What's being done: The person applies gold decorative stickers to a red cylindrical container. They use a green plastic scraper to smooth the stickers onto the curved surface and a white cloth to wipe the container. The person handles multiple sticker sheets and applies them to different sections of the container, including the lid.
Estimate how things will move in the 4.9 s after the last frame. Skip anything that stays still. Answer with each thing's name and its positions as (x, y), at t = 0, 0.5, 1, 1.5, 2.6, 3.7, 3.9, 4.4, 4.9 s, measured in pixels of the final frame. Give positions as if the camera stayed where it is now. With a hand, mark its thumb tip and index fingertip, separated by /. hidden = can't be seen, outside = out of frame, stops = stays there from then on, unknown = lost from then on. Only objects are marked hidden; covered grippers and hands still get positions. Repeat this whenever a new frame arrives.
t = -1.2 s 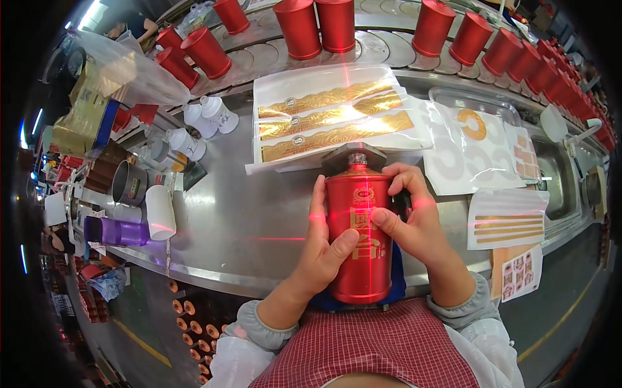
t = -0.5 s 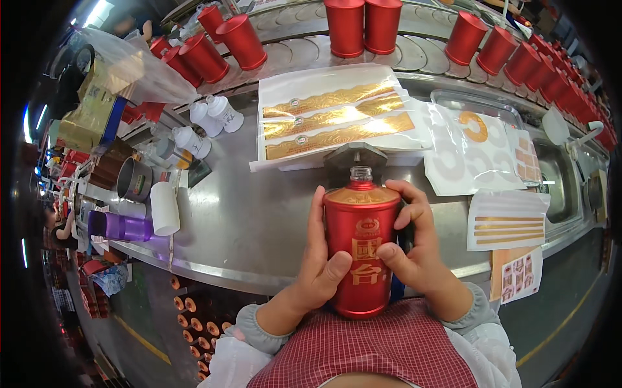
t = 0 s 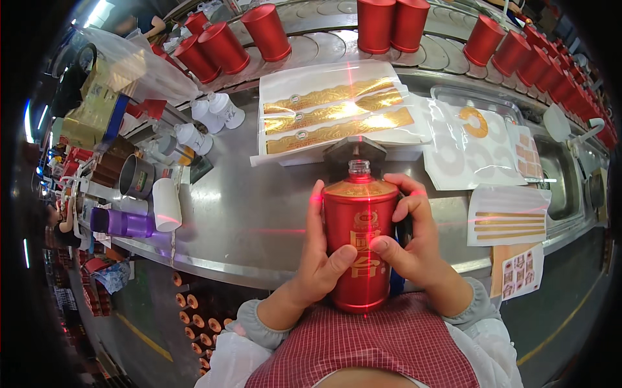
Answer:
red cylindrical bottle with gold characters: (361, 242) (359, 241) (358, 227) (358, 224) (359, 223) (359, 226) (360, 227) (360, 224) (359, 230)
green plastic scraper: (404, 229) (402, 225) (397, 207) (397, 217) (396, 213) (402, 217) (385, 235) (333, 223) hidden
small white cloth: hidden hidden hidden hidden hidden (368, 182) (339, 185) (328, 242) (352, 165)
left hand: (354, 248)/(318, 183) (350, 243)/(319, 183) (326, 203)/(327, 169) (347, 227)/(326, 176) (354, 226)/(324, 175) (366, 235)/(366, 174) (350, 239)/(333, 175) (358, 285)/(314, 236) (370, 215)/(381, 167)
right hand: (371, 246)/(396, 214) (373, 240)/(393, 211) (372, 220)/(385, 189) (370, 236)/(394, 173) (376, 228)/(390, 174) (379, 233)/(395, 177) (398, 222)/(395, 203) (359, 195)/(354, 181) (426, 102)/(426, 91)

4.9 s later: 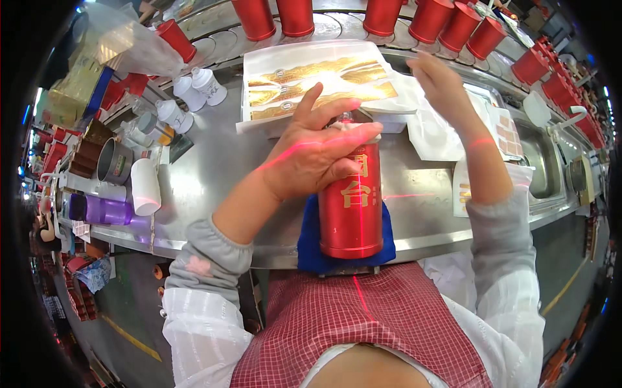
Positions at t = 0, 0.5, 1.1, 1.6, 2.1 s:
green plastic scraper: hidden hidden (508, 157) (467, 203) hidden
long gold scalloped sticker: (313, 70) (328, 67) (401, 198) (391, 215) (386, 216)
small white cloth: (342, 126) (304, 162) hidden hidden hidden
left hand: (361, 175)/(369, 130) (332, 183)/(328, 141) (311, 212)/(309, 209) (326, 220)/(314, 223) (328, 220)/(312, 223)
right hand: (410, 77)/(410, 68) (374, 41)/(384, 41) (503, 172)/(500, 171) (457, 208)/(458, 212) (449, 209)/(452, 212)

